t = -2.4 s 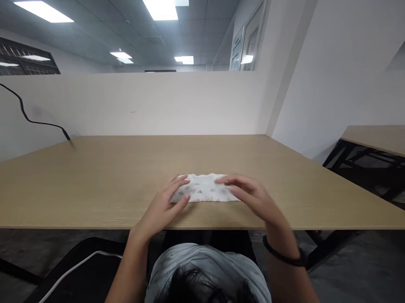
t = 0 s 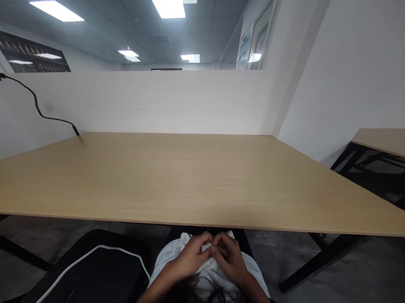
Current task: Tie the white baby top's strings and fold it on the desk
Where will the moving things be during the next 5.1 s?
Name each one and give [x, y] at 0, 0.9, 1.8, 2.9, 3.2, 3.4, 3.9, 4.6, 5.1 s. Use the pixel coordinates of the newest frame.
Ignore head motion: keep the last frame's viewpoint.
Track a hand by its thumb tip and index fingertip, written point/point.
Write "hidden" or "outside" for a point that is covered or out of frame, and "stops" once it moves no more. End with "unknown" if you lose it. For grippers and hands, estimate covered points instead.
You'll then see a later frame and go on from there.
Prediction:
white patterned baby top: [209, 268] [208, 276] [210, 274] [206, 269] [206, 262] [210, 263] [210, 267] [221, 273] [214, 275]
left hand: [214, 251]/[216, 253] [216, 256]/[210, 259] [204, 267]/[213, 265] [211, 255]/[208, 257] [193, 244]/[195, 249] [194, 249]/[204, 252] [209, 260]/[209, 263] [185, 269]/[199, 243] [191, 257]/[191, 252]
right hand: [212, 250]/[214, 251] [212, 255]/[213, 256] [214, 264]/[216, 263] [215, 258]/[215, 256] [220, 257]/[218, 257] [220, 258]/[216, 257] [218, 256]/[219, 258] [260, 241]/[238, 245] [236, 270]/[231, 269]

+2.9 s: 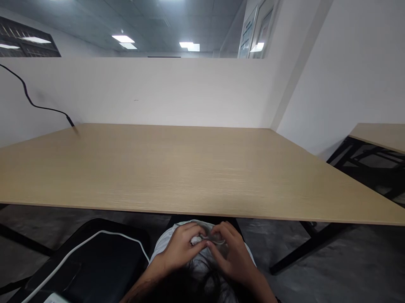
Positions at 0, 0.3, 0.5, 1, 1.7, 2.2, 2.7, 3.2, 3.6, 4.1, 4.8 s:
white patterned baby top: [202, 252] [202, 247] [206, 247] [206, 251] [216, 256] [210, 258] [210, 262] [223, 225] [205, 187] [202, 182] [202, 179]
left hand: [207, 240]/[205, 242] [190, 230]/[192, 235] [191, 235]/[201, 238] [205, 245]/[205, 247] [182, 252]/[196, 230] [188, 243]/[188, 238] [163, 257]/[164, 259] [172, 175]/[147, 185] [190, 153]/[180, 147] [199, 162]/[199, 157] [198, 166]/[199, 167]
right hand: [211, 243]/[211, 241] [215, 242]/[214, 242] [216, 243]/[212, 242] [213, 241]/[214, 243] [255, 227]/[233, 232] [230, 254]/[226, 253] [251, 239]/[249, 250] unknown

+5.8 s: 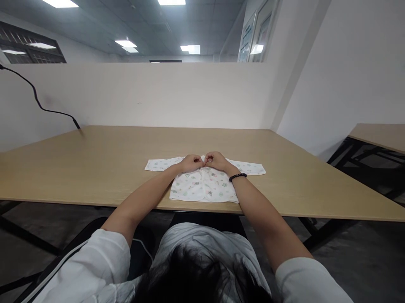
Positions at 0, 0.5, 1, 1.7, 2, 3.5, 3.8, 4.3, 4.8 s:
left hand: [203, 164]/[202, 167] [202, 165]/[201, 167] [200, 166]/[200, 167] [198, 169]/[198, 168] [200, 175]/[196, 173] [201, 172]/[196, 173] [200, 173]/[198, 173] [201, 174]/[204, 169] [202, 179]/[198, 179]
right hand: [204, 166]/[206, 164] [205, 167]/[204, 166] [204, 166]/[204, 166] [202, 167]/[209, 165] [196, 172]/[208, 172] [204, 174]/[208, 173] [205, 174]/[209, 172] [200, 177]/[210, 173] [202, 185]/[210, 184]

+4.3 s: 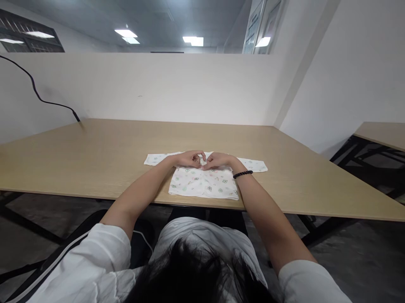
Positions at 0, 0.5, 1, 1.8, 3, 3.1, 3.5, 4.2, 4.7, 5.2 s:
white patterned baby top: [204, 176] [205, 175] [206, 175] [205, 174] [204, 173] [204, 173] [205, 173] [204, 138] [206, 173] [211, 178]
left hand: [202, 169]/[205, 164] [203, 174]/[199, 174] [206, 180]/[202, 177] [203, 180]/[199, 176] [199, 164]/[192, 162] [192, 155]/[188, 155] [182, 155]/[181, 152] [162, 136]/[170, 139] [165, 182]/[164, 173] [145, 177]/[138, 179]
right hand: [202, 172]/[212, 169] [203, 181]/[212, 179] [208, 181]/[211, 177] [205, 180]/[206, 178] [210, 161]/[213, 161] [219, 153]/[219, 152] [236, 157]/[235, 156] [242, 151]/[237, 145] [257, 173]/[257, 172] [273, 183]/[285, 178]

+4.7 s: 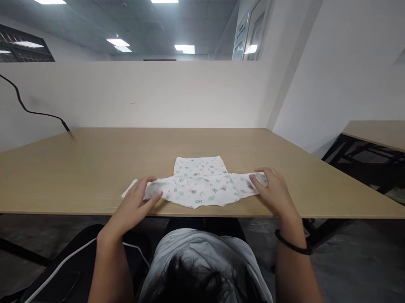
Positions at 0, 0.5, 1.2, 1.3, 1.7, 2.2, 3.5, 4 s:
left hand: [158, 194]/[157, 184] [137, 189]/[130, 192] [146, 185]/[149, 181] unknown
right hand: [253, 179]/[253, 177] [269, 187]/[281, 181] [228, 184]/[224, 173] [219, 194]/[215, 184] [224, 188]/[224, 178] [222, 193]/[219, 181] [242, 188]/[236, 190] [233, 186]/[233, 182]

